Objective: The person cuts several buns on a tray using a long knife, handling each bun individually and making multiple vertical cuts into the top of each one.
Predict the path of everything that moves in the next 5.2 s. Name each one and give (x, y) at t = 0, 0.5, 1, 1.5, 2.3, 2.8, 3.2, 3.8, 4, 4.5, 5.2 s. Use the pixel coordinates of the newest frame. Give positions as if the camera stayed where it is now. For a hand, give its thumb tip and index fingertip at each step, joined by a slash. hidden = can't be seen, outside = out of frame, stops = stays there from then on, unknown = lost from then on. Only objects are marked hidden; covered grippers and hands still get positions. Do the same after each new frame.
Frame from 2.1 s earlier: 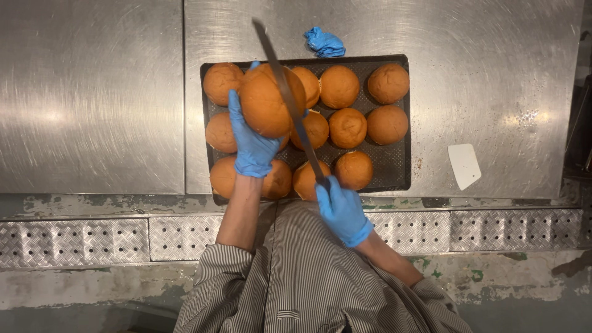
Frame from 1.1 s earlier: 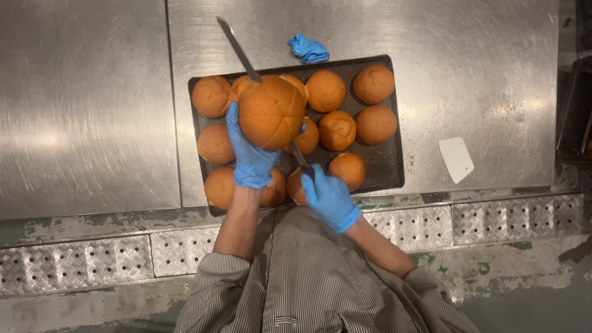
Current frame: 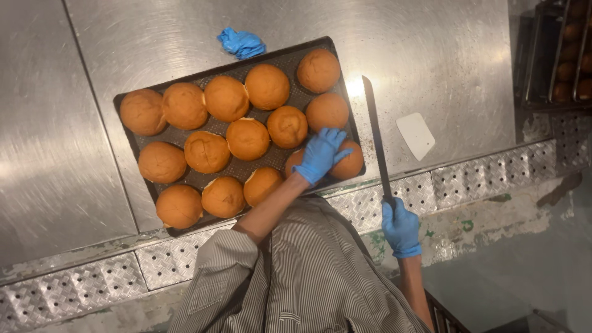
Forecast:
long bread knife: (378, 145) (365, 142) (354, 135) (288, 111) (258, 122) (230, 107) (219, 103) (281, 141) (238, 109) (230, 135) (235, 146)
round golden bun: (267, 87) (271, 97) (255, 88) (260, 109) (227, 115) (221, 128) (223, 137) (173, 123) (207, 123) (191, 131) (198, 134)
left hand: (348, 147)/(338, 133) (278, 80)/(261, 67) (260, 90)/(248, 73) (224, 101)/(254, 89) (186, 109)/(219, 86) (181, 122)/(214, 98) (193, 136)/(219, 101) (119, 156)/(149, 109) (155, 141)/(189, 107) (151, 136)/(178, 104) (158, 139)/(189, 111)
right hand: (385, 203)/(386, 198) (378, 200)/(381, 195) (366, 195)/(368, 191) (313, 180)/(314, 172) (299, 192)/(303, 184) (281, 184)/(287, 171) (274, 181)/(279, 169) (310, 194)/(310, 186) (284, 192)/(282, 183) (281, 203)/(285, 195) (279, 202)/(283, 190)

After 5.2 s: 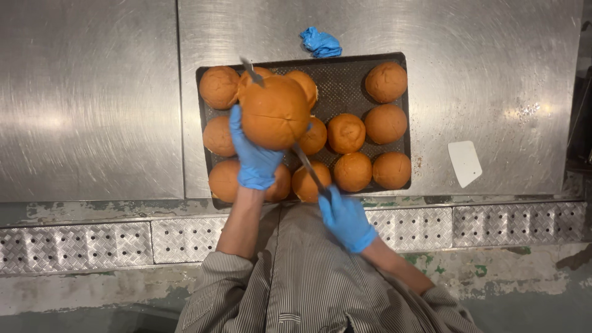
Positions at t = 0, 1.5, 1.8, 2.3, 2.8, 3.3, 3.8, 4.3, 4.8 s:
long bread knife: (290, 135) (292, 132) (293, 87) (288, 88) (338, 164) (390, 152) (366, 147) (358, 142) (360, 142)
round golden bun: (275, 112) (260, 103) (289, 110) (297, 110) (304, 70) (347, 90) stops
round golden bun: (302, 88) (302, 88) (302, 88) (302, 88) (302, 88) (302, 88) (307, 109) (312, 100) (315, 83)
left hand: (235, 109)/(265, 91) (216, 104)/(251, 82) (245, 104)/(270, 85) (252, 106)/(277, 87) (265, 63)/(291, 54) (315, 79)/(308, 63) (296, 95)/(277, 84) (282, 99)/(270, 87) (310, 103)/(306, 64)
right hand: (319, 197)/(325, 186) (321, 201)/(324, 197) (313, 169)/(318, 159) (316, 173)/(320, 164) (360, 216)/(364, 210) (387, 211)/(389, 207) (373, 204)/(376, 201) (364, 199)/(367, 194) (364, 199)/(365, 195)

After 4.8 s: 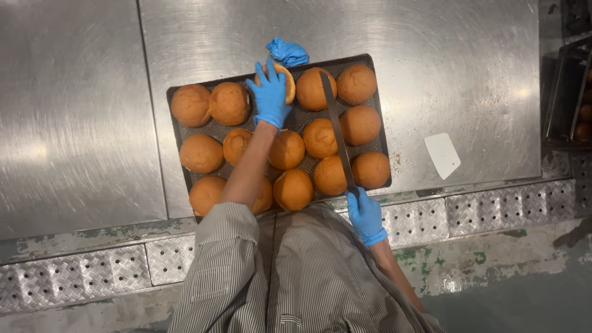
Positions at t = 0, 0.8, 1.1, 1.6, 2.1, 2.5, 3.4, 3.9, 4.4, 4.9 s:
long bread knife: (339, 139) (313, 113) (300, 113) (298, 107) (276, 112) (268, 152) (263, 97) (266, 119) (264, 129) (259, 145)
round golden bun: (277, 85) (290, 117) (284, 120) (280, 132) (265, 130) (214, 131) (237, 122) (231, 125) (233, 120) (218, 122)
left hand: (288, 106)/(279, 68) (256, 110)/(278, 97) (254, 113)/(277, 92) (260, 124)/(282, 100) (242, 125)/(266, 106) (192, 122)/(216, 89) (215, 119)/(242, 99) (208, 120)/(232, 95) (204, 121)/(232, 102) (184, 120)/(213, 95)
right hand: (349, 194)/(349, 190) (326, 185)/(325, 180) (318, 188)/(318, 180) (318, 191)/(325, 180) (309, 192)/(312, 182) (309, 209)/(316, 200) (298, 184)/(296, 178) (300, 192)/(302, 185) (299, 198)/(302, 187) (299, 202)/(304, 191)

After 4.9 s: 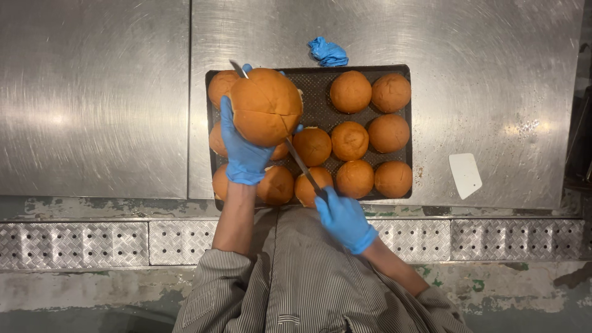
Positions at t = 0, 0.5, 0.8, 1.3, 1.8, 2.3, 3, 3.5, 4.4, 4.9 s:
long bread knife: (286, 139) (320, 145) (291, 106) (290, 135) (283, 142) (279, 123) (332, 166) (361, 152) (352, 145) (348, 143)
round golden bun: (265, 107) (227, 99) (258, 110) (247, 110) (239, 105) (250, 97) (275, 67) (313, 88) stops
round golden bun: (222, 87) (222, 87) (222, 87) (222, 87) (222, 87) (222, 87) (222, 87) (222, 87) (236, 91) (232, 101)
left hand: (223, 101)/(253, 82) (179, 110)/(216, 87) (219, 104)/(246, 76) (213, 103)/(239, 77) (207, 101)/(234, 80) (213, 97)/(245, 79) (241, 65)/(268, 57) (302, 84)/(293, 66) (240, 89)/(223, 77) (237, 113)/(214, 98)
right hand: (318, 200)/(323, 191) (347, 209)/(347, 205) (320, 190)/(318, 186) (318, 205)/(320, 197) (316, 206)/(318, 199) (311, 193)/(314, 184) (359, 216)/(360, 210) (375, 213)/(373, 211) (368, 203)/(366, 201) (364, 201)/(364, 196)

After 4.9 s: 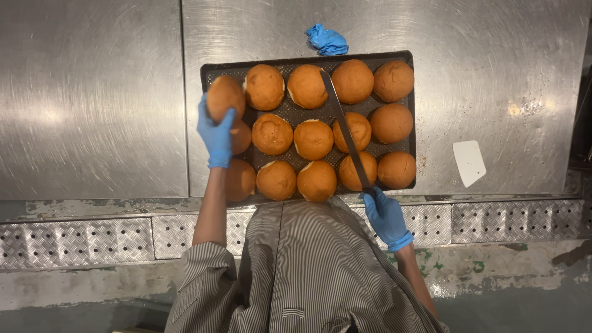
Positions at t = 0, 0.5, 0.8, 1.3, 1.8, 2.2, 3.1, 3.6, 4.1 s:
long bread knife: (348, 137) (317, 114) (303, 104) (302, 101) (289, 106) (287, 149) (285, 89) (288, 91) (277, 93)
round golden bun: (226, 100) (266, 111) (292, 115) (296, 123) (289, 124) (242, 113) (278, 115) (287, 122) (282, 120)
left hand: (233, 110)/(208, 95) (226, 104)/(259, 88) (251, 98)/(290, 81) (259, 107)/(286, 89) (254, 112)/(283, 92) (204, 100)/(234, 71) (240, 106)/(275, 89) (248, 113)/(282, 93) (240, 111)/(274, 94)
right hand: (365, 196)/(365, 191) (337, 189)/(337, 181) (325, 182)/(325, 177) (327, 185)/(331, 177) (319, 184)/(322, 176) (325, 200)/(329, 191) (313, 176)/(314, 171) (313, 173)/(319, 167) (308, 172)/(312, 163)

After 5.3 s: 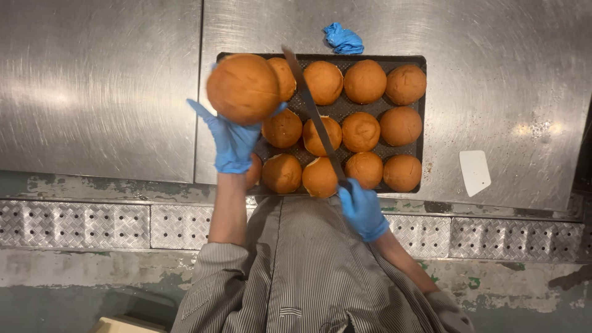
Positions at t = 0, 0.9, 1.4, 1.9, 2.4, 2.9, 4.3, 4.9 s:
long bread knife: (318, 123) (286, 85) (278, 98) (267, 106) (335, 166) (368, 139) (329, 109) (317, 124)
round golden bun: (243, 89) (281, 105) (276, 105) (262, 95) (223, 69) (243, 77) stops
round golden bun: (282, 79) (282, 79) (282, 79) (282, 79) (282, 79) (282, 79) (324, 107) (311, 99)
left hand: (189, 105)/(227, 77) (235, 101)/(265, 81) (231, 102)/(260, 83) (215, 95)/(248, 73) (192, 65)/(207, 58) (258, 72)/(244, 55) (278, 94)/(310, 86) (266, 93)/(295, 80)
right hand: (342, 190)/(342, 185) (316, 178)/(318, 170) (315, 179)/(315, 170) (307, 176)/(311, 164) (353, 204)/(354, 200) (376, 197)/(377, 195) (342, 182)/(341, 176) (336, 192)/(341, 186)

